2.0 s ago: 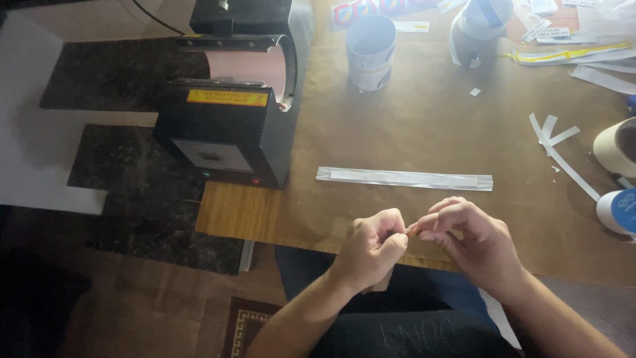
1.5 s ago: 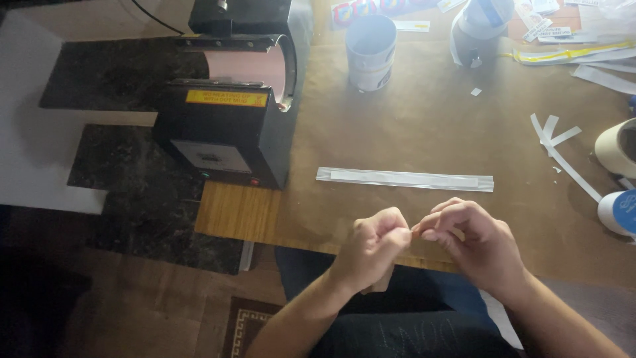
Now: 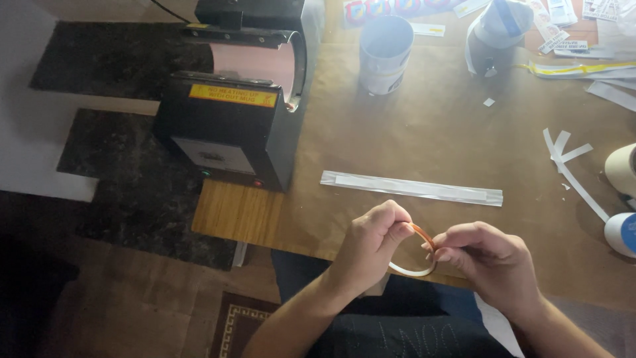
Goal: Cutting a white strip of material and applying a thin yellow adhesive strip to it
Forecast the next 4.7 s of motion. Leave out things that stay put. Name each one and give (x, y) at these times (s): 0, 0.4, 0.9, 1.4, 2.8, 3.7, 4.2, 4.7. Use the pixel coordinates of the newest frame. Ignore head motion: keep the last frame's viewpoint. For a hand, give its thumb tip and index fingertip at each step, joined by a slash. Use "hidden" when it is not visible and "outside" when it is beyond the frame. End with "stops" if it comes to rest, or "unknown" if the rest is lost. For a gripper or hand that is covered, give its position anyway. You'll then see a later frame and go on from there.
roll of amber tape: (409, 250) (409, 253) (407, 258) (406, 262) (404, 264) stops
right hand: (439, 256)/(442, 248) (439, 258)/(434, 250) (434, 264)/(436, 251) (440, 261)/(432, 262) (457, 251)/(455, 247) (433, 268)/(430, 263) (427, 264)/(431, 264) (434, 269)/(430, 264)

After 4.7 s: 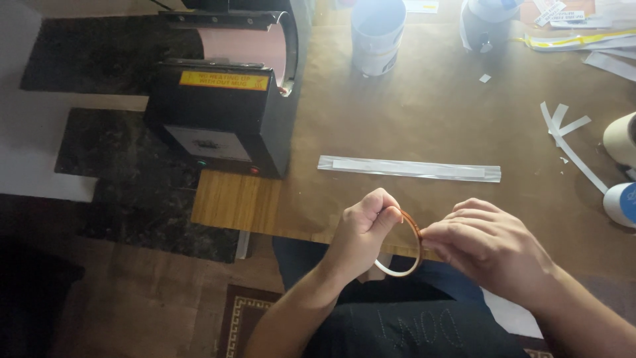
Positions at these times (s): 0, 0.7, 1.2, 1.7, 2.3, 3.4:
roll of amber tape: (396, 244) (418, 229) (410, 213) (406, 211) (404, 209) (389, 219)
left hand: (399, 208)/(395, 220) (393, 224)/(397, 233) (421, 244)/(427, 240) (425, 243)/(421, 238) (422, 239)/(418, 235) (393, 251)/(404, 243)
right hand: (430, 244)/(426, 240) (441, 238)/(436, 232) (441, 224)/(445, 221) (448, 222)/(452, 226) (455, 228)/(464, 230) (460, 206)/(464, 219)

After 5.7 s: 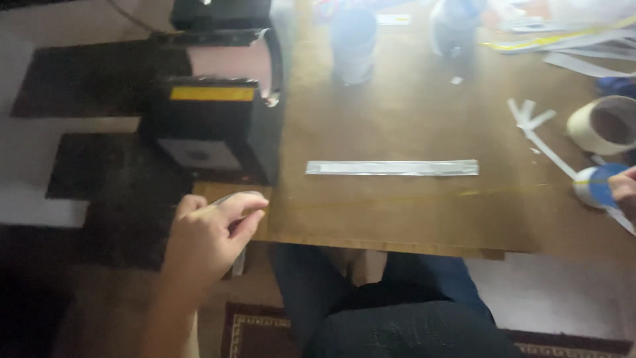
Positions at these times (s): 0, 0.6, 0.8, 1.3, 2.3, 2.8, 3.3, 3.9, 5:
thin yellow adhesive strip: (437, 196) (433, 269) (437, 290) (463, 281) (577, 239) (538, 198) (465, 133) (464, 113) (490, 121)
metal scissors: hidden outside outside outside outside outside (602, 70) (500, 22) (599, 49)
left hand: (259, 215)/(264, 205) (259, 273)/(269, 265) (319, 278)/(306, 291) (560, 230)/(518, 247) (525, 165)/(551, 171) (484, 131)/(522, 132) outside/(429, 26) outside/(427, 7) (477, 61)/(500, 37)
right hand: (603, 184)/(614, 194) (625, 261)/(621, 262) (570, 307)/(563, 309) outside outside unknown

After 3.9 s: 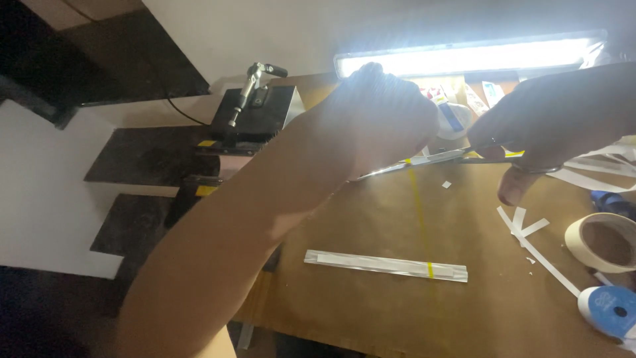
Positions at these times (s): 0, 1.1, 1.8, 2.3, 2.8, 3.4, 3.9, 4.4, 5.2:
thin yellow adhesive strip: (423, 229) (478, 220) (494, 244) (469, 346) (418, 313) (363, 287) (370, 301) (406, 260) (385, 254)
metal scissors: (452, 155) (562, 171) (592, 175) outside hidden hidden hidden hidden hidden
left hand: (379, 123)/(385, 148) (462, 166)/(480, 148) (501, 258)/(518, 272) (476, 334)/(511, 324) (443, 328)/(467, 297) (298, 270)/(308, 232) (267, 276)/(235, 254) (284, 259)/(276, 252) (294, 246)/(295, 236)
right hand: (506, 209)/(512, 161) (615, 233)/(635, 185) (632, 244)/(635, 200) outside (568, 288)/(562, 255) (438, 333)/(428, 338) (527, 322)/(517, 321) (525, 251)/(532, 273) unknown

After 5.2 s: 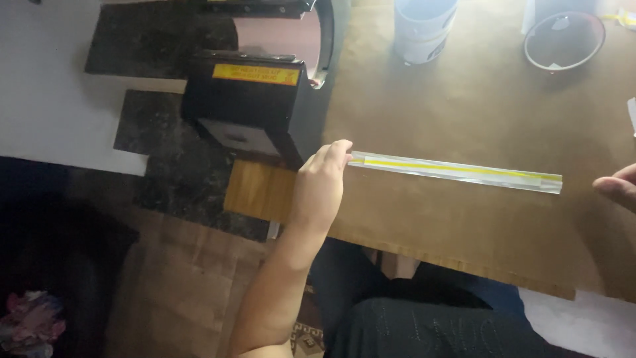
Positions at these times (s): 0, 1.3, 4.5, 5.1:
thin yellow adhesive strip: (467, 172) (488, 177) hidden (549, 295)
long white strip of material: (454, 172) (454, 172) (454, 172) (438, 172)
left hand: (346, 158)/(348, 146) (367, 154)/(368, 146) (405, 215)/(401, 165) (404, 214)/(399, 163)

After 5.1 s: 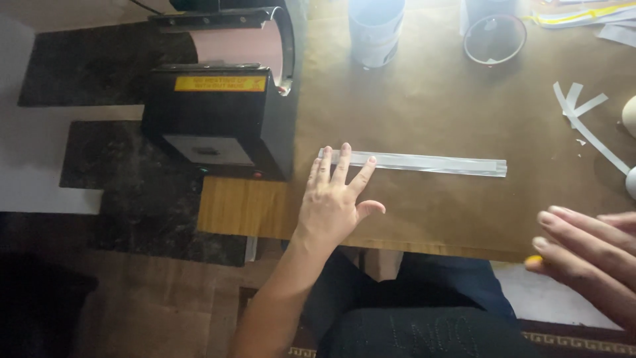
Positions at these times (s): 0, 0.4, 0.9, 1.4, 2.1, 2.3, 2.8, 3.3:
left hand: (386, 208)/(374, 160) (391, 217)/(375, 165) (374, 220)/(356, 169) (376, 215)/(357, 165) (377, 216)/(359, 166) (376, 217)/(359, 167) (377, 216)/(357, 166) (375, 221)/(346, 161)
right hand: (552, 305)/(532, 247) (475, 245)/(470, 207) (472, 242)/(473, 190) (468, 237)/(474, 189) stops

